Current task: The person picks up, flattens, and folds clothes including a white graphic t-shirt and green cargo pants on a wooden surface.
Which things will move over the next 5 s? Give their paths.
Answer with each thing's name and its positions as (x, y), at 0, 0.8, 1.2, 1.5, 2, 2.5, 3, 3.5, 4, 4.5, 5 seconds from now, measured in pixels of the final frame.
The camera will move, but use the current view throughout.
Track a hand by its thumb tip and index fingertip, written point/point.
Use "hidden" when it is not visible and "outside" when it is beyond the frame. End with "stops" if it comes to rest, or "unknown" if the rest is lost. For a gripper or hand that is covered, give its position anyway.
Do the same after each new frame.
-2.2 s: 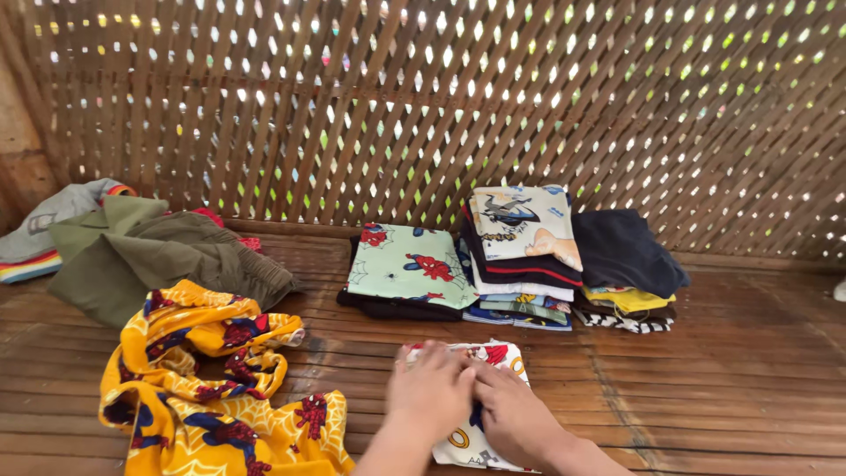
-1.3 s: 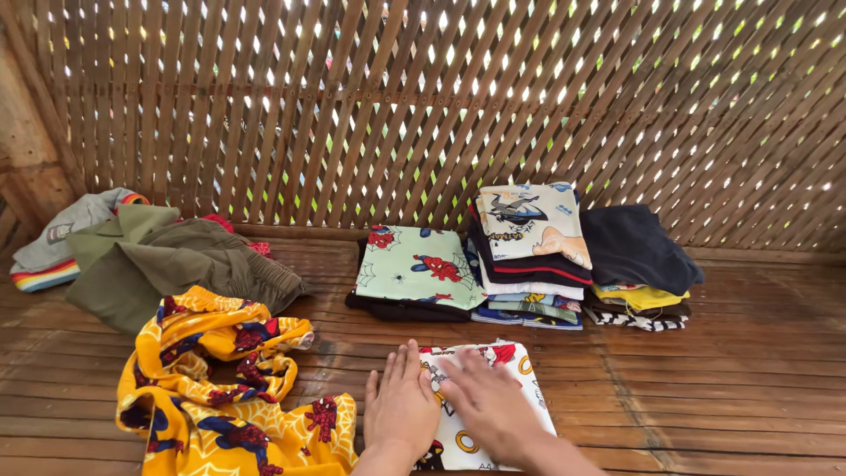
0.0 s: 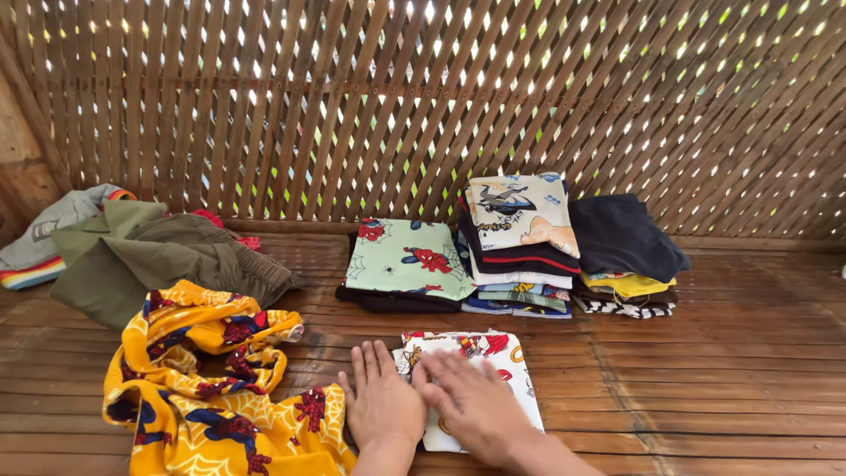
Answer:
white cartoon-print t-shirt: (469, 389) (485, 393) (481, 331) (415, 227) (358, 195) (364, 229) stops
olive green cargo pants: (182, 267) (182, 267) (182, 267) (182, 267) (182, 267) (182, 267) (182, 267) (182, 267) (172, 261) (374, 168) (503, 215)
left hand: (416, 373)/(378, 337) (482, 348)/(486, 328) (414, 335)/(400, 318) (403, 339)/(388, 316) (391, 320)/(377, 298) (388, 317)/(374, 294) (390, 321)/(374, 298) (304, 296)/(299, 263) (254, 251)/(256, 236) (428, 73)/(425, 45) (399, 103)/(391, 114)
right hand: (430, 391)/(427, 359) (496, 372)/(492, 341) (483, 301)/(474, 312) (447, 223)/(437, 229) (397, 197)/(390, 201) (422, 247)/(426, 239) (353, 283)/(347, 261) (373, 320)/(363, 310) (387, 321)/(379, 311) (411, 187)/(410, 164) (547, 120)/(528, 115)

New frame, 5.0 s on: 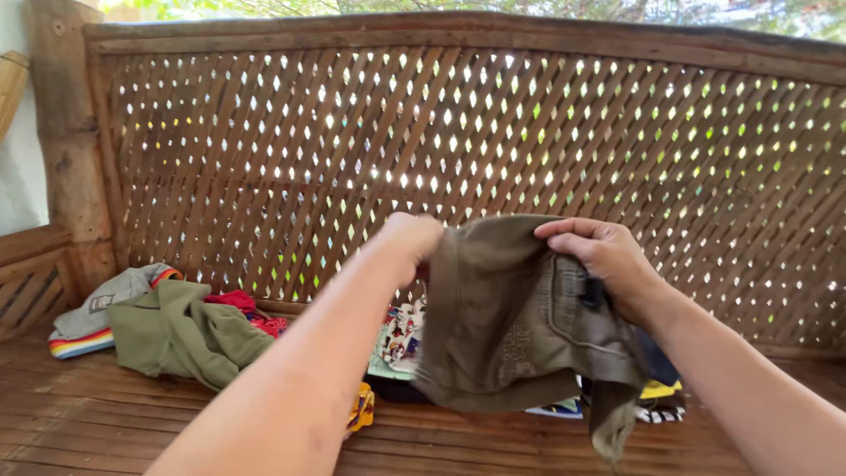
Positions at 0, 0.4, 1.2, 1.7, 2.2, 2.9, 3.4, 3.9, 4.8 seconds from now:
olive green cargo pants: (522, 317) (516, 387) (494, 355) (446, 423) (458, 389) (450, 364) (442, 340) (502, 377) outside
left hand: (437, 224)/(429, 229) (491, 253)/(509, 277) (429, 258)/(438, 275) (369, 318)/(374, 325) (348, 298)/(362, 302) (440, 232)/(435, 247) (423, 217)/(427, 215) (378, 295)/(375, 285) (387, 443)/(360, 437)
right hand: (558, 245)/(543, 239) (533, 282)/(516, 276) (543, 321)/(549, 324) outside/(564, 454) (617, 400)/(613, 389) (515, 448)/(527, 404) (532, 454)/(535, 449) (655, 365)/(641, 355) (504, 473)/(499, 443)

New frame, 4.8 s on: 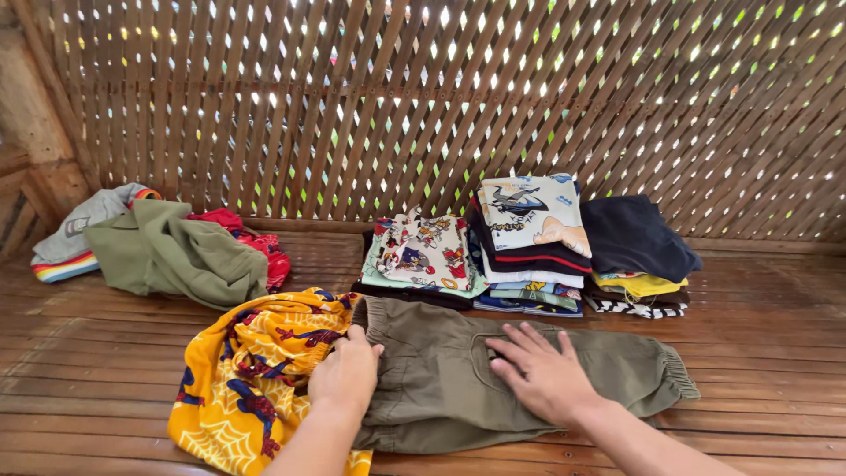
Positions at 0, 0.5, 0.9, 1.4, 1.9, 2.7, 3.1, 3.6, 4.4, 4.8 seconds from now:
yellow Spider-Man garment: (264, 379) (269, 387) (239, 372) stops
left hand: (380, 345)/(353, 341) (340, 355)/(328, 329) (384, 340)/(386, 318) (458, 385)/(457, 365) (402, 404)/(422, 348) (418, 423)/(446, 380) (431, 439)/(444, 388) (433, 431)/(444, 386) (414, 356)/(407, 326) (427, 375)/(417, 342)
right hand: (497, 366)/(492, 340) (513, 366)/(517, 333) (513, 366)/(518, 332) (491, 373)/(489, 334) (594, 397)/(557, 332) (674, 369)/(623, 333) (487, 332)/(482, 300) (588, 359)/(587, 332) (593, 366)/(594, 341) (472, 363)/(456, 329)

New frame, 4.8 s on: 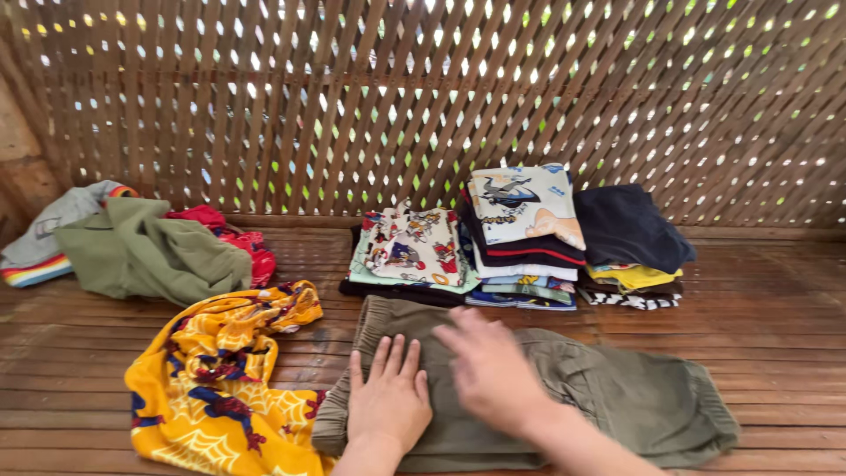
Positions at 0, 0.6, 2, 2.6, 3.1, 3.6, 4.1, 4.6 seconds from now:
left hand: (420, 375)/(409, 341) (421, 371)/(408, 338) (404, 353)/(396, 323) stops
right hand: (465, 361)/(449, 327) (455, 330)/(468, 305) (566, 335)/(570, 314) (455, 388)/(447, 349) (577, 352)/(573, 323) (432, 402)/(427, 361) (435, 374)/(434, 342) (428, 352)/(427, 322)

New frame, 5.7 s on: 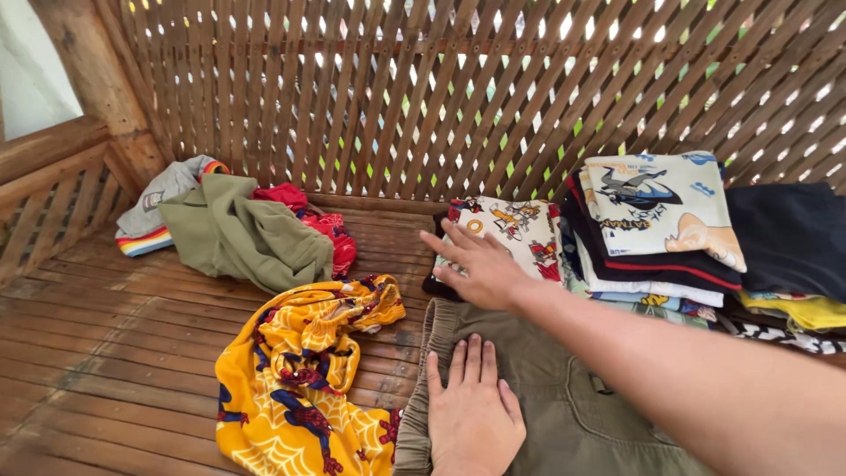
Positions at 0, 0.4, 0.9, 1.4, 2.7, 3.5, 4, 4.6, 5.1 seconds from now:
olive green cargo pants: (588, 403) (588, 403) (588, 403) (588, 403) (731, 410) hidden hidden hidden hidden
left hand: (504, 387)/(482, 342) (515, 399)/(491, 338) (516, 412)/(500, 357) (572, 465)/(552, 406) (485, 290)/(480, 271) (535, 437)/(520, 384) (481, 424)/(470, 373) (501, 419)/(469, 366) (521, 427)/(493, 370)
right hand: (440, 273)/(428, 235) (501, 353)/(503, 317) (548, 432)/(542, 391) outside outside (713, 427)/(714, 384) (720, 444)/(713, 389) (625, 430)/(643, 384) (529, 423)/(529, 375)

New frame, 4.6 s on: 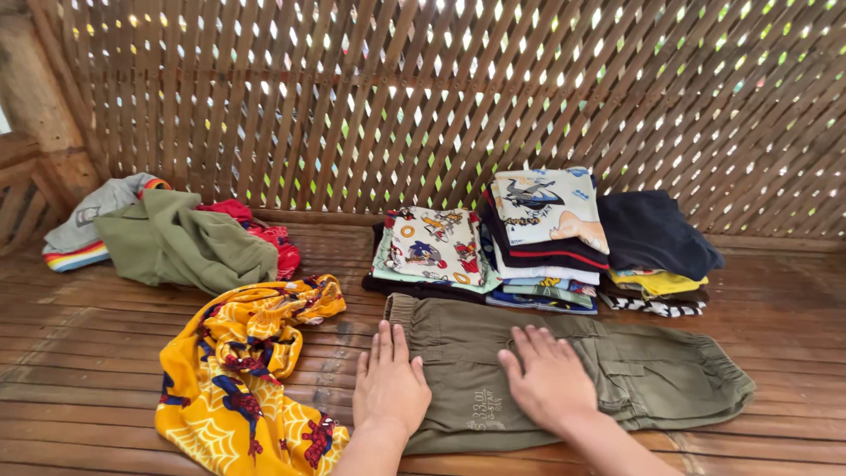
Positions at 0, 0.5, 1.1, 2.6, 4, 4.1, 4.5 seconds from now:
left hand: (417, 359)/(392, 324) (431, 362)/(410, 325) (430, 362)/(409, 326) (381, 354)/(359, 333) (510, 363)/(500, 332) stops
right hand: (503, 353)/(518, 324) (436, 356)/(438, 327) (481, 329)/(504, 309) (529, 354)/(517, 336) (522, 364)/(523, 337) (516, 347)/(518, 323) (524, 369)/(527, 342)

